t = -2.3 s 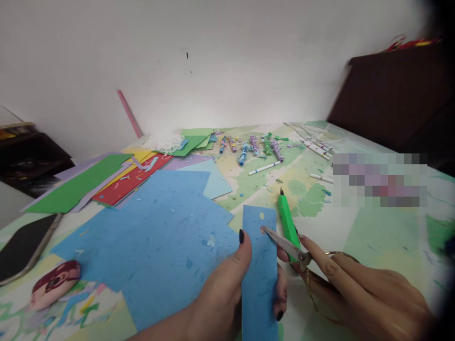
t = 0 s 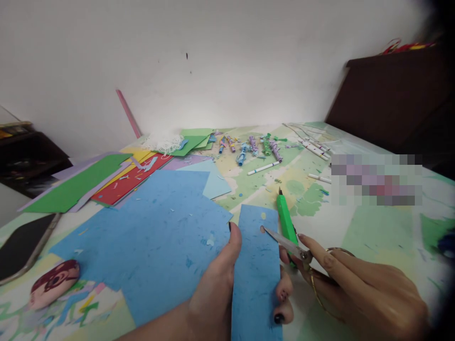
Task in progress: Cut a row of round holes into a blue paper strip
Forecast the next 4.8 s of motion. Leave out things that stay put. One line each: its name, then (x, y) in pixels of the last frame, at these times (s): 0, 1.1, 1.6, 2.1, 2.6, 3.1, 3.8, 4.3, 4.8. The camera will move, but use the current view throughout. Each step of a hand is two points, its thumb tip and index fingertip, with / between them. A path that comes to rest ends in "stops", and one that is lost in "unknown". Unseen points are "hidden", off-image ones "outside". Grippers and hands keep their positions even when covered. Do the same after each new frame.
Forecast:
blue paper strip with holes: (256, 271) (257, 273) (256, 271) (253, 271) (241, 264) (269, 272) (301, 287) (324, 290) (319, 279)
gold-handled scissors: (305, 257) (303, 252) (305, 252) (307, 252) (327, 205) (335, 209) stops
green utility knife: (287, 223) (287, 223) (287, 223) (287, 223) (287, 223) (291, 233) (330, 190) (328, 203) (341, 217)
left hand: (235, 219)/(288, 264) (235, 220)/(292, 267) (235, 221)/(290, 266) (235, 219)/(287, 259) (244, 215)/(259, 219) (273, 252)/(263, 217) (291, 303)/(293, 248) (346, 339)/(312, 266) (320, 320)/(315, 282)
right hand: (317, 262)/(303, 240) (315, 258)/(304, 235) (313, 261)/(301, 235) (312, 259)/(301, 233) (336, 220)/(329, 205) (292, 219)/(280, 217) (316, 191)/(299, 184) (304, 213)/(304, 203) (317, 214)/(293, 207)

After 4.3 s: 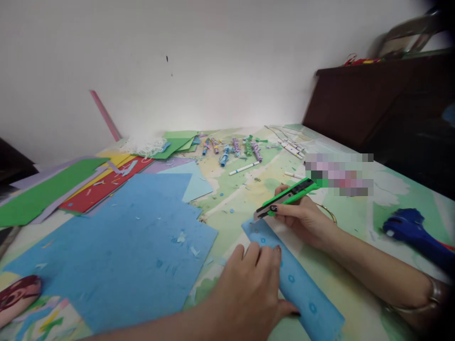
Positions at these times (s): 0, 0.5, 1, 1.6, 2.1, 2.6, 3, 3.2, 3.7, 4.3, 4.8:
blue paper strip with holes: (291, 274) (288, 265) (285, 265) (284, 265) (285, 267) (285, 266) (285, 266) (285, 266) (286, 264) (296, 266) (287, 257)
green utility knife: (291, 195) (301, 208) (320, 215) (316, 212) (318, 214) (322, 216) (321, 214) (323, 214) (326, 217) (328, 219) (319, 215)
left hand: (305, 314)/(282, 254) (286, 301)/(286, 269) (285, 291)/(279, 264) (289, 297)/(279, 262) (291, 304)/(279, 262) (293, 305)/(279, 263) (292, 304)/(280, 263) (291, 304)/(280, 263) (281, 284)/(283, 264) (303, 302)/(305, 284) (323, 302)/(321, 280)
right hand: (273, 206)/(274, 197) (283, 206)/(265, 202) (269, 226)/(269, 220) (275, 237)/(264, 233) (277, 240)/(263, 236) (279, 240)/(263, 236) (279, 241)/(264, 235) (279, 239)/(264, 236) (277, 239)/(266, 238) stops

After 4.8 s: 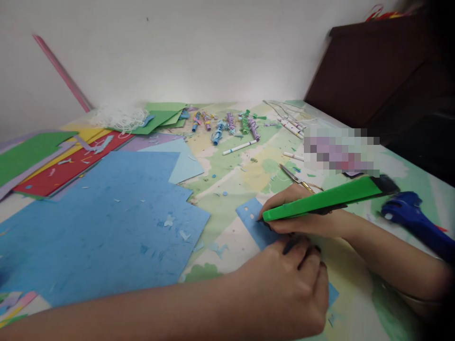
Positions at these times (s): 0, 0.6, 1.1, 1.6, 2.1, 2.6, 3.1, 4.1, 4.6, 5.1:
blue paper strip with holes: (284, 242) (284, 256) (285, 256) (285, 256) (284, 256) (289, 254) (284, 249) (282, 250) (283, 250) (274, 240)
green utility knife: (326, 200) (318, 193) (324, 195) (327, 196) (335, 208) (326, 204) (321, 203) (321, 214) (327, 219) (329, 221)
left hand: (321, 289)/(319, 265) (244, 195)/(242, 197) (261, 205)/(250, 204) (262, 208)/(251, 203) (261, 206)/(250, 203) (249, 211)/(236, 221) (254, 219)/(233, 213) (252, 220)/(239, 207) (254, 220)/(239, 209) (249, 220)/(250, 216)
right hand: (272, 227)/(263, 226) (274, 226)/(262, 223) (275, 225)/(264, 222) (277, 228)/(264, 222) (276, 225)/(266, 224) (268, 222)/(263, 220) (272, 233)/(260, 228) (273, 238)/(262, 231) (275, 234)/(264, 232) (274, 234)/(261, 232)

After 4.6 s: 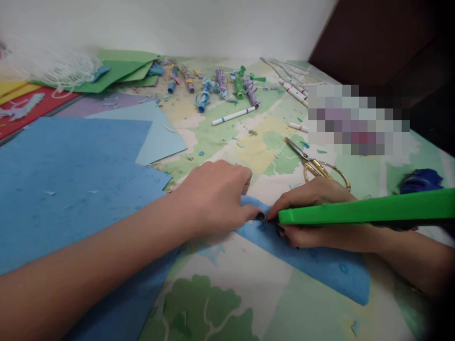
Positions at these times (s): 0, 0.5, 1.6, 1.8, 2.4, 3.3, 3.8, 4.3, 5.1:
blue paper strip with holes: (299, 251) (287, 238) (275, 233) (275, 233) (273, 219) (273, 215) (274, 215) (269, 218) (270, 217)
green utility knife: (366, 211) (373, 215) (358, 204) (361, 205) (362, 201) (356, 214) (357, 215) (360, 218) (364, 226)
left hand: (258, 210)/(237, 197) (251, 211)/(252, 206) (256, 214)/(255, 213) (254, 214)/(254, 212) (255, 216)/(252, 213) (252, 214)/(249, 214) (253, 214)/(249, 213) (254, 225)/(245, 231) (257, 228)/(252, 228)
right hand: (285, 229)/(270, 226) (286, 230)/(267, 227) (284, 228)/(271, 225) (283, 225)/(270, 223) (284, 223)/(271, 225) (289, 220)/(281, 227) (291, 219)/(284, 228) (290, 226)/(279, 231) (289, 228)/(279, 233)

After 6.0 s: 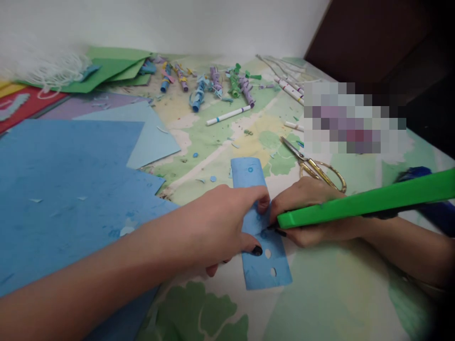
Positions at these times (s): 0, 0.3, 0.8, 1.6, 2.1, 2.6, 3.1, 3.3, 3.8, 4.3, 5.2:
green utility knife: (364, 206) (366, 200) (370, 202) (372, 222) (383, 207) (390, 202) (389, 207) (392, 207) (399, 207) (390, 219) (392, 221)
left hand: (257, 244)/(264, 221) (258, 243)/(263, 220) (258, 244)/(263, 218) (263, 235)/(266, 179) (269, 249)/(271, 181) unknown

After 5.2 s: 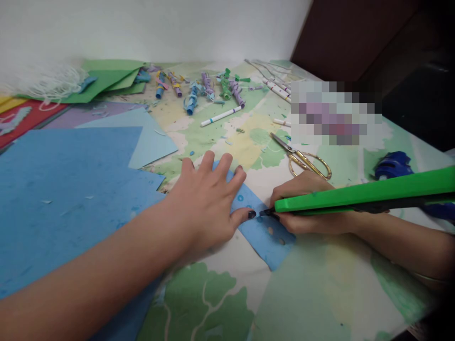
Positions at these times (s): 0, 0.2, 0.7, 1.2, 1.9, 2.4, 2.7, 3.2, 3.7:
blue paper strip with holes: (252, 208) (251, 209) (246, 212) (248, 211) (248, 210) (247, 225) (252, 228) (253, 229) (256, 228)
green utility knife: (363, 195) (360, 195) (377, 202) (363, 201) (370, 195) (371, 190) (363, 200) (358, 204) (367, 206)
left hand: (253, 209)/(242, 175) (252, 209)/(242, 174) (249, 210)/(228, 176) (253, 213)/(251, 171) (254, 212)/(249, 174) (249, 215)/(224, 214) (250, 210)/(243, 212) stops
right hand: (279, 213)/(277, 217) (280, 212)/(277, 216) (280, 214)/(277, 218) (279, 210)/(290, 219) stops

